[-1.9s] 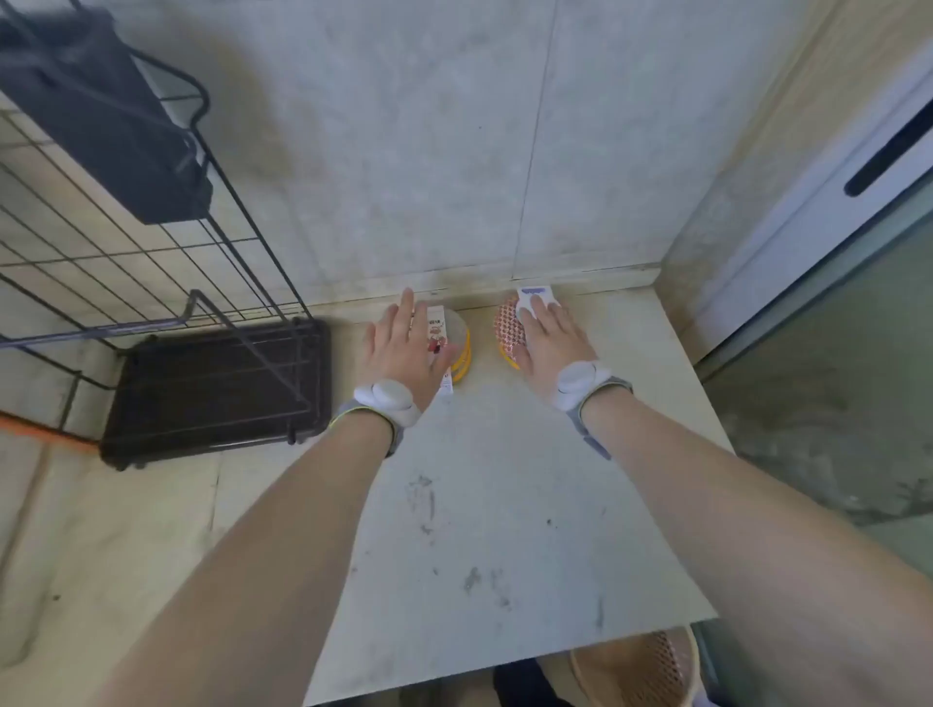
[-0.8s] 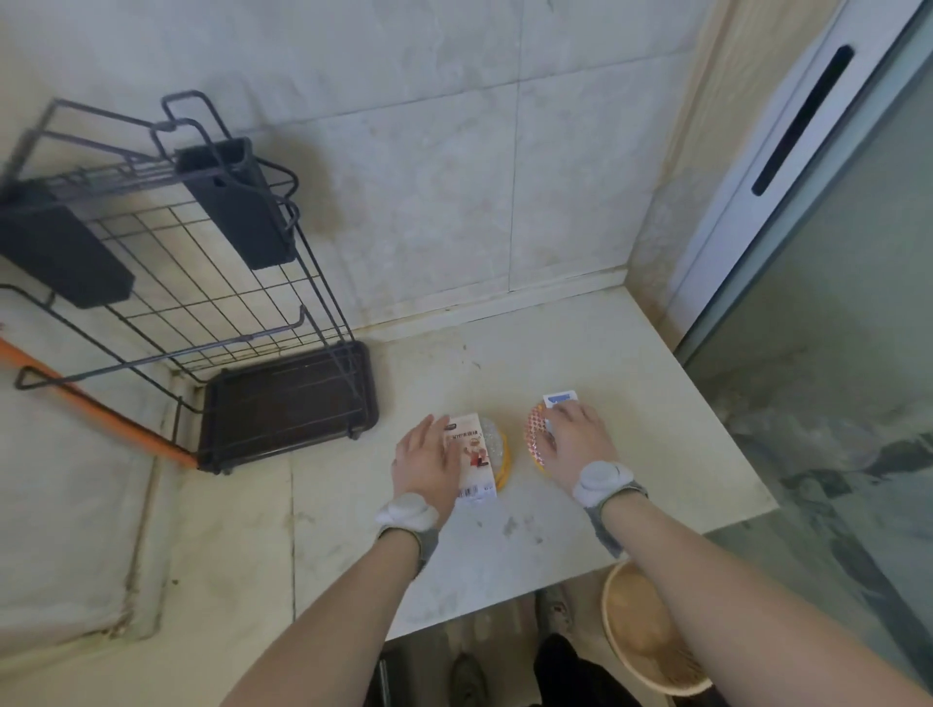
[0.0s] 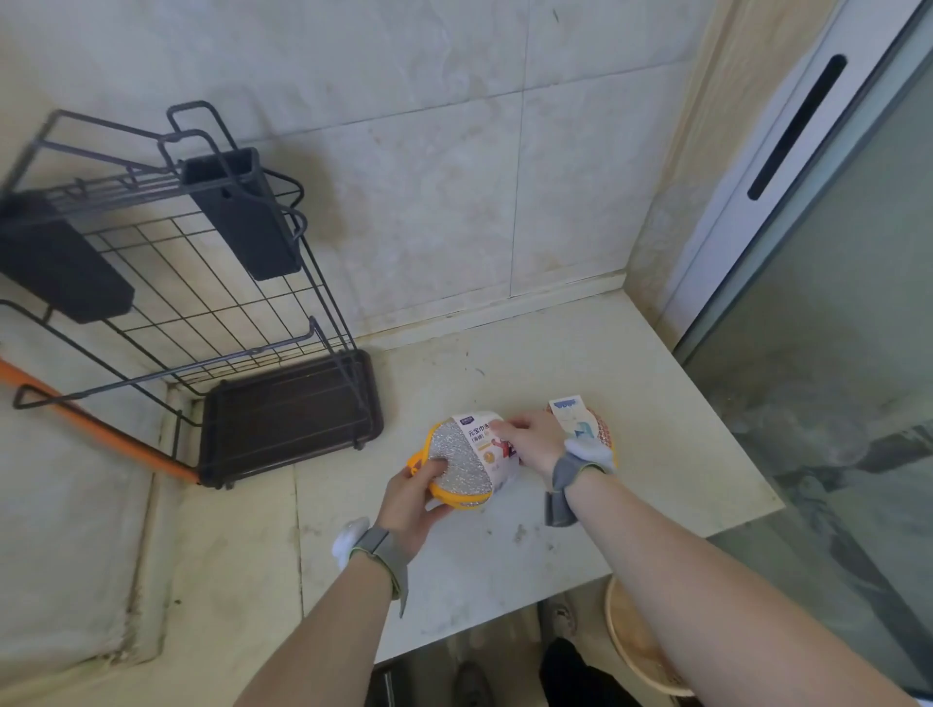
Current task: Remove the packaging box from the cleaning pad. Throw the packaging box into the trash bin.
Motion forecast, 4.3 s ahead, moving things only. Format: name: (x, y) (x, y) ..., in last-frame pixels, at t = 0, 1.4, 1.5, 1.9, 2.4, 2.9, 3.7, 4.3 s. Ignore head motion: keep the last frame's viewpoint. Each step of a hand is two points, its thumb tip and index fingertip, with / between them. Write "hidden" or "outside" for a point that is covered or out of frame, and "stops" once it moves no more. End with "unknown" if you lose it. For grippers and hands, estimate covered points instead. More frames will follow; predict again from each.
white printed packaging sleeve: (488, 445) (511, 532) (511, 532) (511, 532) (511, 532) (511, 532) (511, 532) hidden
light blue packaging sleeve: (574, 420) (576, 429) (578, 428) (570, 448) (578, 430) (617, 439) (520, 483) (517, 536)
silver cleaning pad with yellow rim: (462, 461) (436, 407) stops
pink mesh cleaning pad: (595, 430) (563, 441) (563, 441) (555, 443) (556, 419) (511, 394) stops
left hand: (447, 466)/(449, 458) (409, 415)/(417, 463) (429, 434)/(439, 468) (549, 423)/(528, 437) (563, 406)/(538, 403) (510, 403)/(500, 410) (512, 441)/(508, 446) (516, 504)/(492, 499)
right hand: (490, 425)/(498, 438) (554, 461)/(560, 461) (587, 441)/(592, 436) (580, 435)/(589, 455) (591, 412)/(597, 421) (627, 414)/(627, 417) (523, 458)/(541, 471) (500, 513)/(541, 507)

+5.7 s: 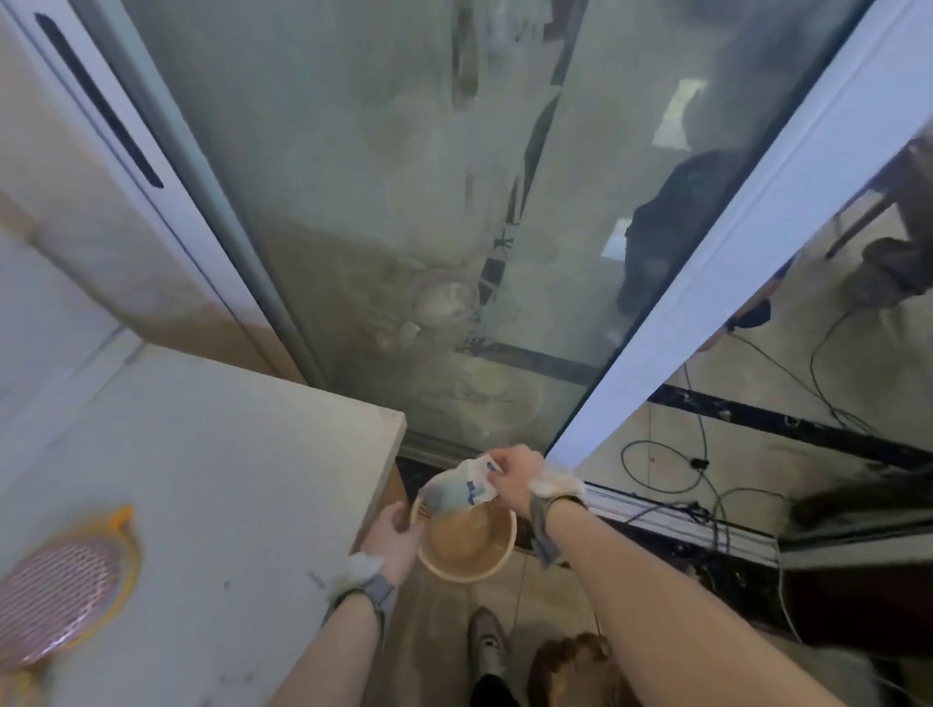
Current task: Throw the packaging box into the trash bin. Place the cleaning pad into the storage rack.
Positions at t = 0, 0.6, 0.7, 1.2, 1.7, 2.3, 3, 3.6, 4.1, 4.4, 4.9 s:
white printed packaging sleeve: hidden hidden hidden (477, 484) (459, 527) (413, 638) hidden hidden hidden hidden hidden
light blue packaging sleeve: (458, 488) (472, 505) (475, 509) (444, 512) (448, 543) (448, 543) hidden hidden hidden hidden hidden
left hand: (424, 520)/(408, 508) (458, 486)/(474, 492) (461, 489)/(478, 494) (438, 484)/(452, 500) (435, 452)/(451, 464) (168, 500)/(219, 494) outside outside outside outside outside
right hand: (492, 474)/(476, 473) (477, 487)/(469, 482) (476, 491)/(470, 485) (487, 495)/(485, 485) (497, 462)/(486, 459) (271, 458)/(259, 467) outside/(2, 661) outside outside outside/(26, 705) outside

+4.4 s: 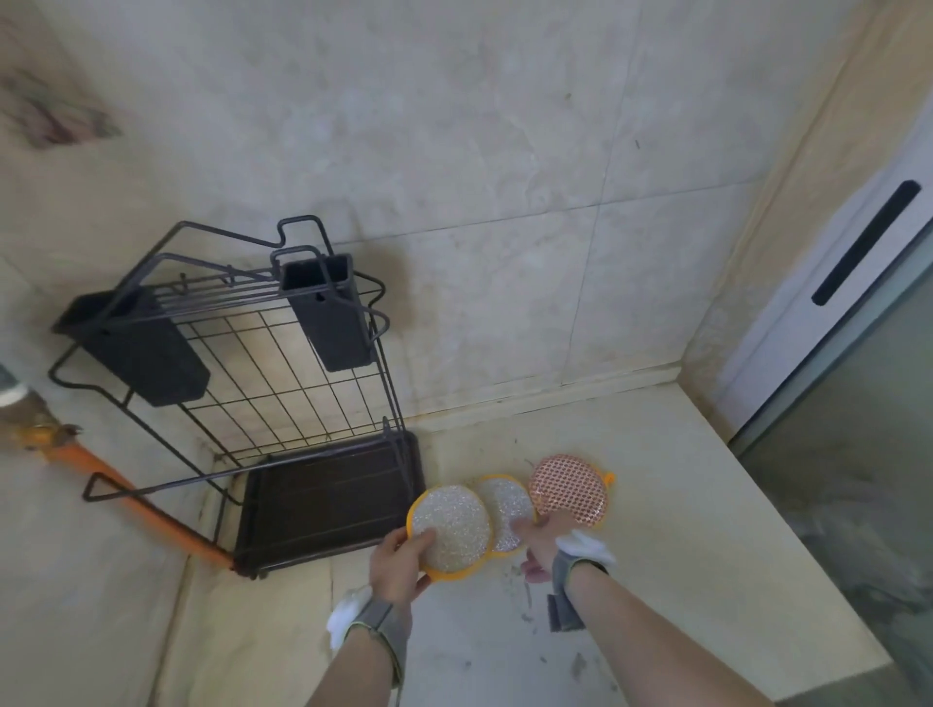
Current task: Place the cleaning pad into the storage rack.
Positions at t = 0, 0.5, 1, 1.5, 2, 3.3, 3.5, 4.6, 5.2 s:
silver cleaning pad with yellow rim: (449, 531) (427, 541) (315, 507) (279, 468) (286, 460) (283, 464) (283, 464) (283, 464) (277, 454)
silver cleaning pad with yellow rim: (504, 515) (502, 508) (440, 514) (394, 542) (318, 460) (342, 485) (346, 488) (335, 474) (331, 454)
left hand: (433, 536)/(427, 531) (404, 549)/(400, 540) (294, 523)/(281, 510) (249, 471)/(260, 483) (263, 468)/(264, 449) (337, 521)/(340, 514) (332, 519)/(332, 502) (318, 464)/(316, 473) (286, 443)/(265, 433)
right hand: (510, 522)/(527, 541) (505, 518)/(529, 518) (455, 519)/(458, 518) (402, 541)/(411, 529) (325, 461)/(320, 450) (392, 549)/(391, 504) (405, 555)/(398, 516) (356, 506)/(343, 463) (339, 468)/(338, 431)

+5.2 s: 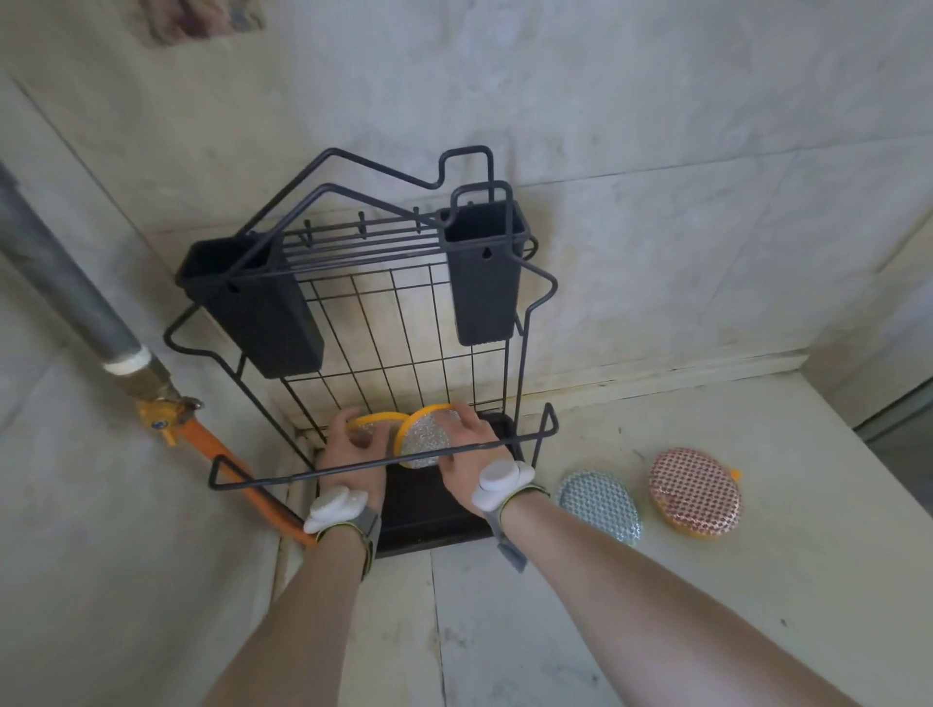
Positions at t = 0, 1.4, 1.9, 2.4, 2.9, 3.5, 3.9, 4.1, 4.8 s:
silver cleaning pad with yellow rim: (430, 436) (449, 438) (447, 430) stops
green mesh cleaning pad: (599, 509) (599, 509) (599, 509) (612, 511) (609, 526) (512, 545) (388, 495) (383, 485) (388, 484)
pink mesh cleaning pad: (695, 490) (695, 490) (695, 490) (691, 484) (689, 495) (631, 521) (494, 547) (449, 491) (446, 468)
left hand: (392, 424)/(364, 410) (409, 458)/(405, 473) (504, 536)/(501, 574) (612, 522)/(574, 481) (611, 522)/(573, 490) (510, 543)/(499, 519) (359, 498)/(371, 462) (355, 482)/(370, 445) (369, 471)/(366, 435)
right hand: (447, 453)/(440, 411) (459, 480)/(451, 431) (588, 530)/(581, 541) (674, 496)/(691, 453) (673, 500)/(693, 445) (628, 518)/(642, 512) (511, 535)/(497, 512) (490, 512)/(464, 472) (473, 491)/(457, 434)

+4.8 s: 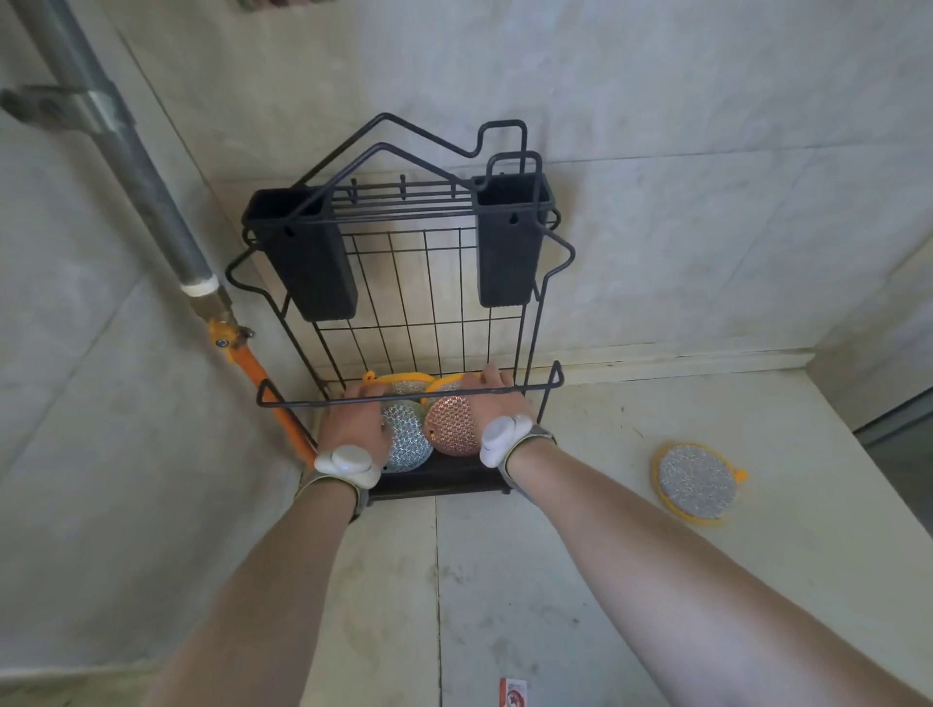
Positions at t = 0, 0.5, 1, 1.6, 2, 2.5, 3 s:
silver cleaning pad with yellow rim: (697, 481) (697, 481) (689, 483) (674, 512) (570, 525) (427, 441) (433, 444)
left hand: (387, 418)/(386, 387) (493, 490)/(489, 500) (665, 486)/(657, 483) (690, 508)/(667, 507) (574, 532)/(556, 526) (411, 441)/(394, 424) (416, 436)/(401, 439)
right hand: (480, 444)/(470, 393) (557, 479)/(546, 472) (749, 489)/(735, 464) (734, 510)/(722, 492) (628, 526)/(616, 524) (463, 434)/(462, 417) (467, 415)/(469, 430)

